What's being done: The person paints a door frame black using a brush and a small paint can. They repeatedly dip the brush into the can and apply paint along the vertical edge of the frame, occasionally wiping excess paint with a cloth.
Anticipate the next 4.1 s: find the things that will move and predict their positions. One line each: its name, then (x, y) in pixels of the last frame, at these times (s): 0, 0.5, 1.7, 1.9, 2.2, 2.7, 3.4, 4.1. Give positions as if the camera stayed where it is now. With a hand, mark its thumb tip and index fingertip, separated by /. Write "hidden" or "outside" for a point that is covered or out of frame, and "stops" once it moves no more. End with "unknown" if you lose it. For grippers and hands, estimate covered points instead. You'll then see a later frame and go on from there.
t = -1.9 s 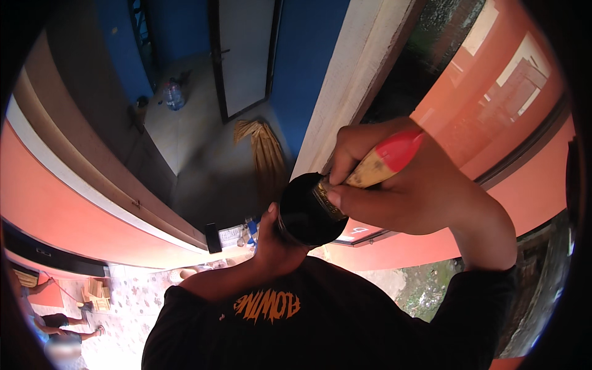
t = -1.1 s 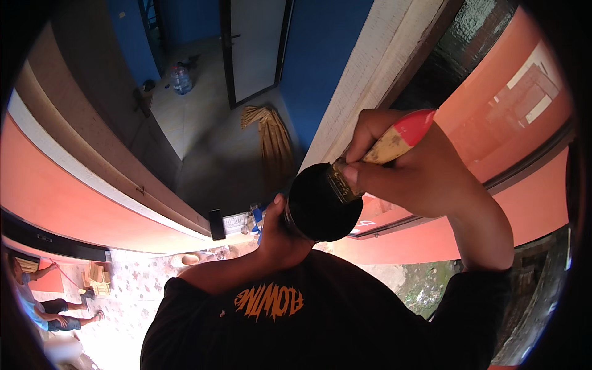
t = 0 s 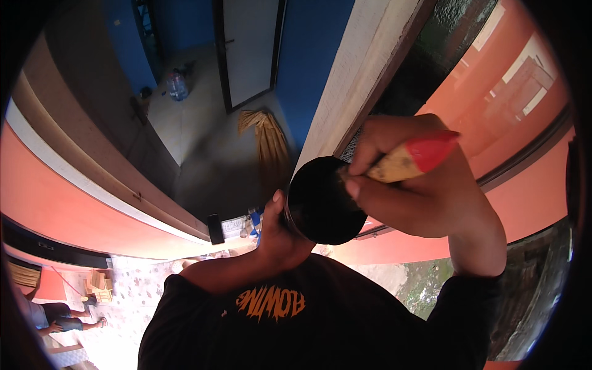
small black paint can: (325, 202) (326, 206) (311, 180) (307, 183) (296, 182) (295, 185) (287, 185) (284, 182)
paintbrush with red-tipped wooden handle: (379, 173) (366, 169) (542, 90) (521, 76) (494, 131) (476, 103) (441, 147) (433, 167)
left hand: (276, 190)/(322, 174) (278, 191)/(320, 177) (280, 176)/(311, 171) (277, 178)/(310, 173) (266, 179)/(304, 171) (264, 181)/(304, 174) (261, 183)/(299, 173) (257, 181)/(295, 170)
right hand: (359, 184)/(372, 178) (343, 180)/(355, 175) (554, 102)/(551, 107) (507, 65)/(525, 77) (480, 109)/(488, 118) (465, 86)/(475, 96) (426, 144)/(443, 151) (424, 161)/(438, 171)

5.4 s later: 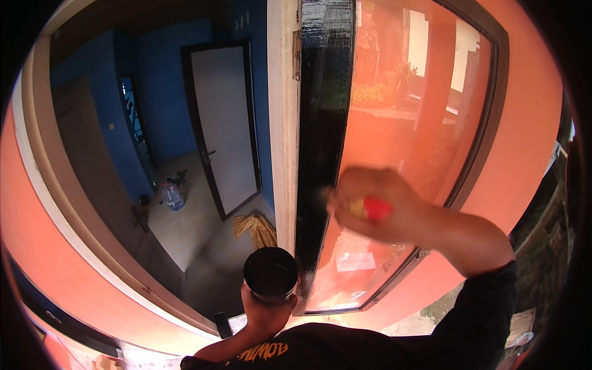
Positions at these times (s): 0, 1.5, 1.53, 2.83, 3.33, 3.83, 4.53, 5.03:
small black paint can: (271, 276) (285, 277) stops
paintbrush with red-tipped wooden handle: (344, 202) (378, 15) outside (354, 103) (345, 119) (355, 71) (367, 4) outside
left hand: (245, 279)/(277, 264) (257, 279)/(285, 268) stops
right hand: (336, 212)/(344, 208) (365, 18)/(367, 16) (363, 4)/outside (348, 126)/(346, 117) (359, 108)/(344, 98) outside (350, 0)/outside outside

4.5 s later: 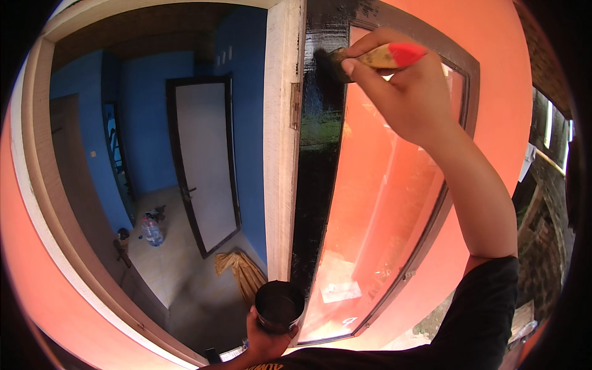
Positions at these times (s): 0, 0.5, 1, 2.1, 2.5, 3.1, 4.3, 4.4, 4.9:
small black paint can: (279, 306) (277, 309) (280, 309) (276, 310) (276, 310) (272, 311) (275, 314) (276, 314) (289, 314)
paintbrush with red-tipped wooden handle: (363, 60) (353, 17) outside (368, 11) (411, 19) (359, 238) (343, 217) (343, 247) (346, 214)
left hand: (253, 307)/(277, 298) (250, 311)/(276, 302) (251, 311)/(276, 301) (249, 311)/(275, 302) (248, 311)/(275, 301) (247, 311)/(272, 302) (250, 316)/(276, 305) (252, 315)/(278, 304) (267, 318)/(290, 306)
right hand: (349, 57)/(354, 49) (343, 22)/(351, 18) outside (368, 9)/(373, 8) (406, 13)/(412, 15) (350, 230)/(359, 228) (336, 214)/(342, 210) (338, 241)/(345, 238) outside

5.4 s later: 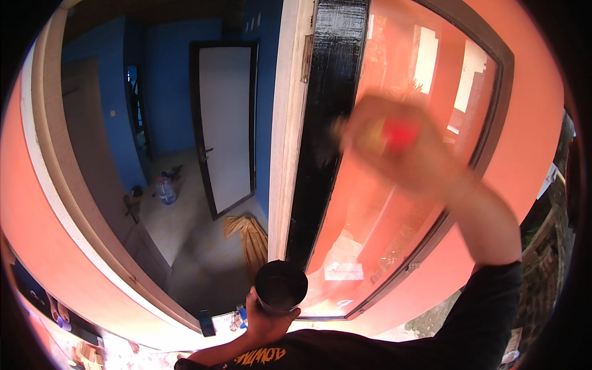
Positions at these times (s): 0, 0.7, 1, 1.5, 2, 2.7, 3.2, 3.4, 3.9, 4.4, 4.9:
small black paint can: (281, 287) (261, 290) (241, 290) (225, 289) (226, 280) (219, 276) (236, 281) (240, 280) (239, 278) (245, 286) (262, 292)
paintbrush with red-tipped wooden handle: (359, 135) (329, 242) (360, 195) (313, 273) (367, 189) (350, 238) (346, 277) (351, 273) (342, 273) (333, 275) (341, 270)
left hand: (256, 288)/(282, 278) (246, 295)/(264, 276) (217, 293)/(245, 275) (201, 294)/(229, 275) (203, 285)/(227, 268) (196, 279)/(226, 262) (234, 284)/(249, 270) (242, 286)/(250, 270) (219, 277)/(245, 266) (224, 284)/(247, 274) (260, 304)/(267, 284)
right hand: (363, 143)/(363, 142) (337, 254)/(332, 248) (349, 195)/(350, 195) (320, 288)/(314, 282) (347, 203)/(351, 204) (339, 235)/(342, 233) (344, 283)/(354, 278) (349, 279)/(357, 272) (337, 280)/(347, 275) (329, 281)/(339, 273) (342, 274)/(351, 265)

